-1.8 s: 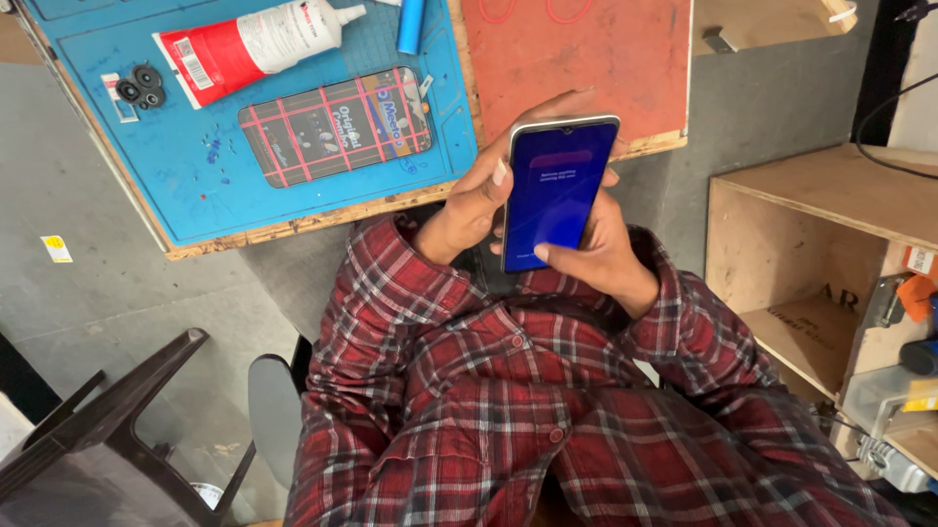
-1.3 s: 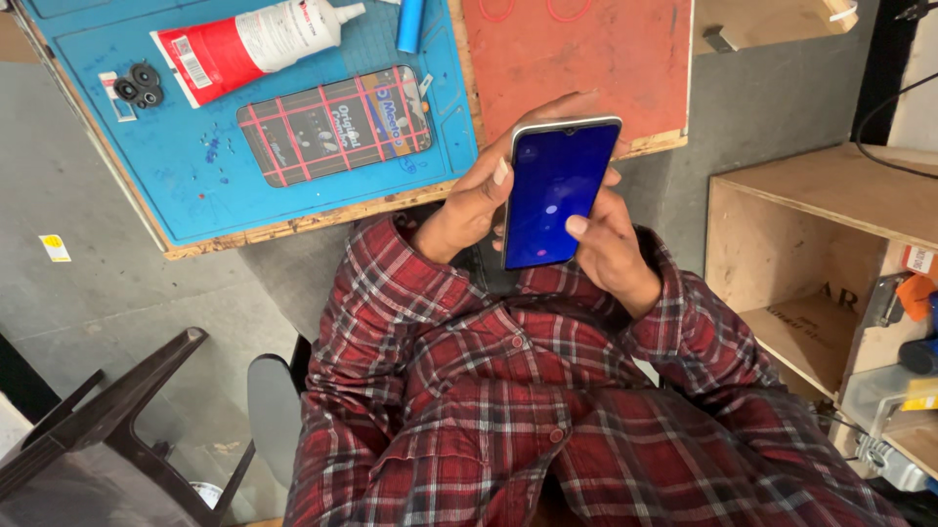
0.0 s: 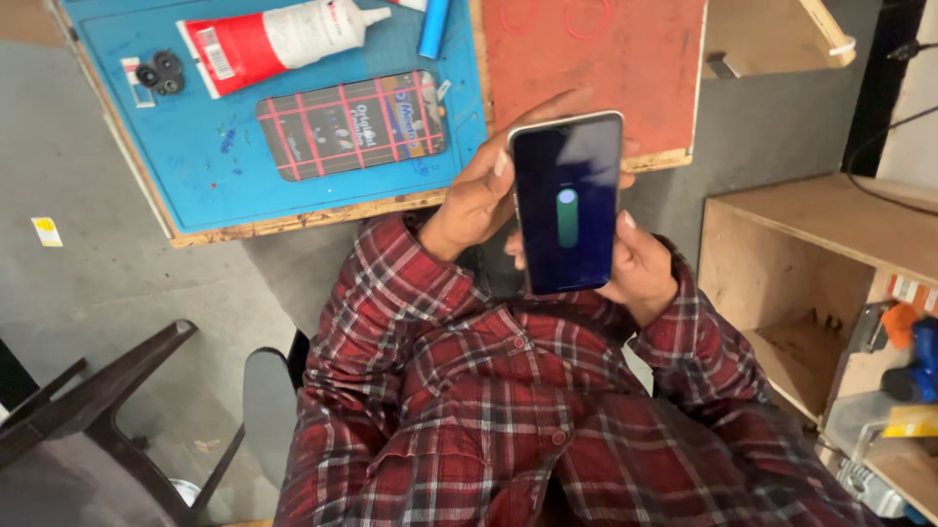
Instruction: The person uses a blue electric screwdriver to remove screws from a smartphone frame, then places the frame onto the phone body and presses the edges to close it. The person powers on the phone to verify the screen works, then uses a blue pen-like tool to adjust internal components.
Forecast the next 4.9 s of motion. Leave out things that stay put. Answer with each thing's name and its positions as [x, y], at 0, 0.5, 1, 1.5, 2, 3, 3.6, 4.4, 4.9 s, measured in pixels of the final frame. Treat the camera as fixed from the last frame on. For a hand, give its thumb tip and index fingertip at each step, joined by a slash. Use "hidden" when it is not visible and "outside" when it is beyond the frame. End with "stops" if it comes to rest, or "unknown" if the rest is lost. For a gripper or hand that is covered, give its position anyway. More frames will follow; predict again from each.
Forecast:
smartphone with open back: [567, 203] [574, 93] [633, 124] stops
blue electric screwdriver: [435, 22] [435, 22] [435, 22] outside [180, 167] [755, 118] [792, 153] [808, 207] [768, 195]
left hand: [513, 167]/[580, 102] [346, 313]/[380, 256] outside outside outside [535, 235]/[529, 201] [567, 219]/[547, 210] [559, 210]/[533, 205] [573, 229]/[560, 170]
right hand: [631, 209]/[538, 203] [598, 142]/[555, 92] [538, 46]/outside outside [207, 175]/[216, 130] [786, 121]/outside [800, 170]/outside [779, 209]/outside [701, 193]/outside

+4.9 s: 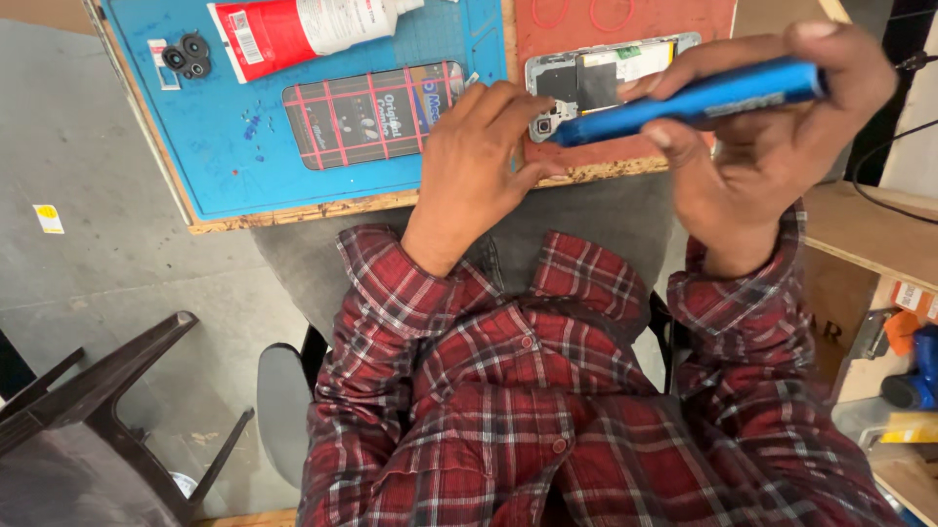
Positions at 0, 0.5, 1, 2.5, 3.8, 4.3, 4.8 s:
blue electric screwdriver: [689, 105] [697, 74] [693, 76] [705, 79] [709, 59] [673, 60] [657, 62]
left hand: [554, 170]/[543, 115] [553, 178]/[560, 101] [559, 137]/[555, 108] [554, 123]/[551, 115] [571, 141]/[570, 99] [567, 142]/[565, 100] [564, 140]/[562, 92]
right hand: [647, 115]/[785, 44] [658, 81]/[777, 21] [655, 82]/[782, 19] [672, 83]/[816, 14] [676, 71]/outside [643, 75]/outside [631, 74]/outside

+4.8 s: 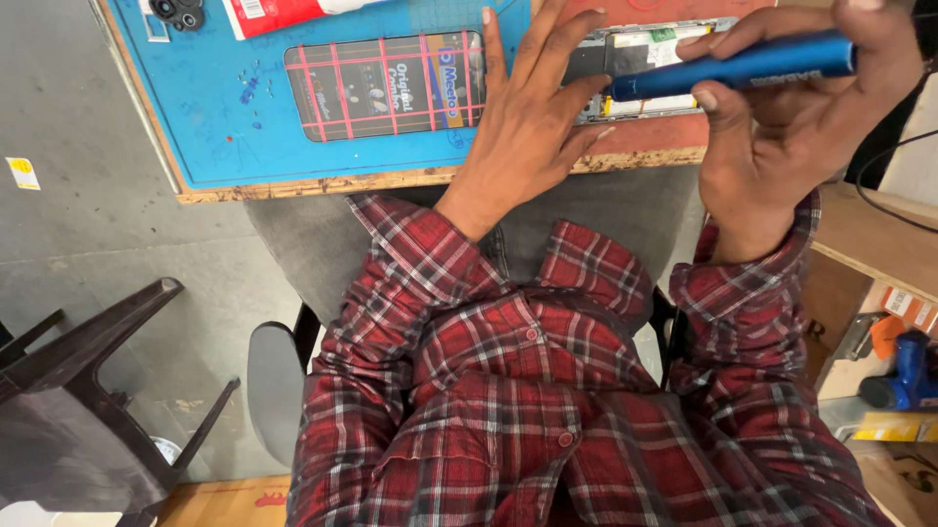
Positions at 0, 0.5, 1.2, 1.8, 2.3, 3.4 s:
blue electric screwdriver: [730, 70] [715, 83] [736, 99] [818, 9] [781, 10] [749, 7]
left hand: [601, 134]/[605, 85] [262, 83]/[243, 63] [287, 58]/[278, 66] [628, 53]/[614, 44] [619, 46]/[607, 33] [571, 29]/[558, 12]
right hand: [694, 78]/[834, 19] [688, 83]/[750, 64] [688, 101]/[852, 78] [819, 17]/[878, 12] [769, 23]/outside [738, 39]/outside

